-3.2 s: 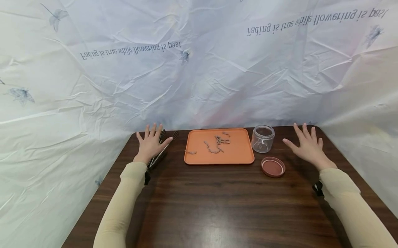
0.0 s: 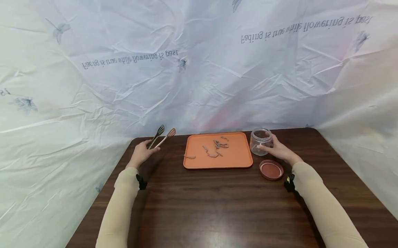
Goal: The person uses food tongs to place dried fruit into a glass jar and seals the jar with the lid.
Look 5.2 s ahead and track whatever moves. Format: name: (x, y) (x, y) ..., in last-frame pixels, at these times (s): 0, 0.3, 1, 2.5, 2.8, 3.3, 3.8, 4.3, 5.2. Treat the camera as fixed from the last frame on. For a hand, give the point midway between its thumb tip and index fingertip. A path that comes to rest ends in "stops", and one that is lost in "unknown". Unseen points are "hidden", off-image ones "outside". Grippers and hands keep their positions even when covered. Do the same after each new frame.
metal food tongs: (159, 140) (163, 140) (172, 148) (176, 154) (177, 149) (187, 138) (208, 132) (232, 125) (247, 131)
dried fruit strip: (190, 158) (190, 158) (190, 158) (189, 156) (190, 150) (198, 137) (219, 129) (245, 123) (260, 129)
left hand: (155, 145) (158, 145) (167, 151) (170, 156) (172, 152) (180, 143) (202, 136) (226, 130) (241, 135)

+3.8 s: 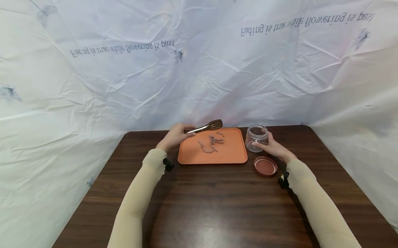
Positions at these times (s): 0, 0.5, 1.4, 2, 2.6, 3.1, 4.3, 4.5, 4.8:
metal food tongs: (204, 128) (229, 122) (244, 127) (243, 126) (228, 125) (196, 125) (191, 144) (190, 146) (190, 147)
dried fruit strip: (216, 125) (242, 120) (257, 126) hidden hidden hidden hidden hidden hidden
left hand: (198, 132) (222, 126) (238, 131) (237, 130) (224, 129) (194, 129) (186, 147) (185, 150) (185, 151)

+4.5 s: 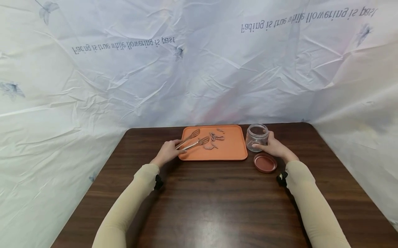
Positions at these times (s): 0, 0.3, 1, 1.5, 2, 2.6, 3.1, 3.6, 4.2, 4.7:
metal food tongs: (190, 143) (190, 144) (191, 144) (192, 145) (189, 144) (188, 142) (187, 137) (192, 129) (209, 121) (233, 114)
clear glass jar: (257, 138) (257, 139) (258, 139) (258, 138) (260, 139) (259, 139) (260, 139) (261, 138) (267, 138) (268, 139)
dried fruit strip: hidden hidden hidden hidden (202, 140) (201, 139) (199, 133) (205, 125) (223, 116) (250, 111)
left hand: (186, 146) (186, 148) (187, 148) (187, 149) (186, 148) (184, 147) (183, 142) (188, 134) (205, 126) (228, 119)
right hand: (263, 138) (263, 139) (264, 138) (263, 138) (264, 139) (264, 139) (265, 139) (267, 138) (272, 138) (274, 139)

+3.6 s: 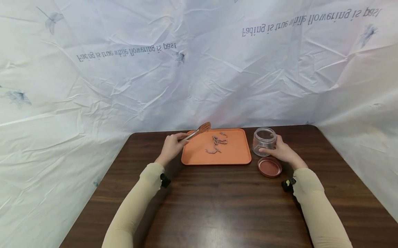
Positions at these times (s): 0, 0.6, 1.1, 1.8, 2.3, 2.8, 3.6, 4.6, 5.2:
metal food tongs: (195, 133) (211, 124) (235, 117) (260, 124) (249, 126) (240, 139) (245, 144) (245, 141) (246, 140)
clear glass jar: (264, 142) (270, 141) (271, 142) (276, 143) (280, 143) (285, 144) stops
dried fruit strip: (207, 129) (225, 120) (253, 114) (253, 150) stops
left hand: (190, 138) (207, 129) (230, 123) (253, 129) (243, 131) (239, 140) (240, 144) (242, 142) (243, 141)
right hand: (270, 142) (276, 142) (278, 142) (283, 143) (286, 143) (291, 144) stops

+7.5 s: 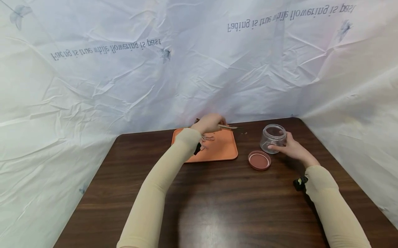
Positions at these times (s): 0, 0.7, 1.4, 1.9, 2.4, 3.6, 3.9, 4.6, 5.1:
metal food tongs: (229, 127) (245, 113) (261, 119) (265, 117) (252, 113) (179, 123) (178, 135) (179, 150) (181, 151)
dried fruit strip: (243, 134) (259, 116) (275, 122) hidden hidden hidden hidden hidden hidden
left hand: (226, 128) (241, 113) (255, 119) (259, 118) (247, 114) (173, 127) (174, 138) (174, 153) (177, 155)

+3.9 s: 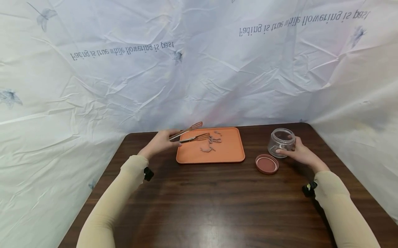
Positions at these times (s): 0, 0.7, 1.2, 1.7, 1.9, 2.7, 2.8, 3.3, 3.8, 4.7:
metal food tongs: (187, 135) (187, 150) (189, 151) (191, 152) (191, 152) (192, 152) (191, 150) (186, 136) (202, 128) (249, 117)
dried fruit strip: (205, 151) (205, 151) (205, 151) (205, 151) (205, 151) (206, 149) (205, 147) (200, 132) (216, 124) (265, 112)
left hand: (182, 138) (182, 154) (185, 155) (186, 156) (186, 157) (187, 156) (186, 154) (182, 140) (198, 133) (243, 122)

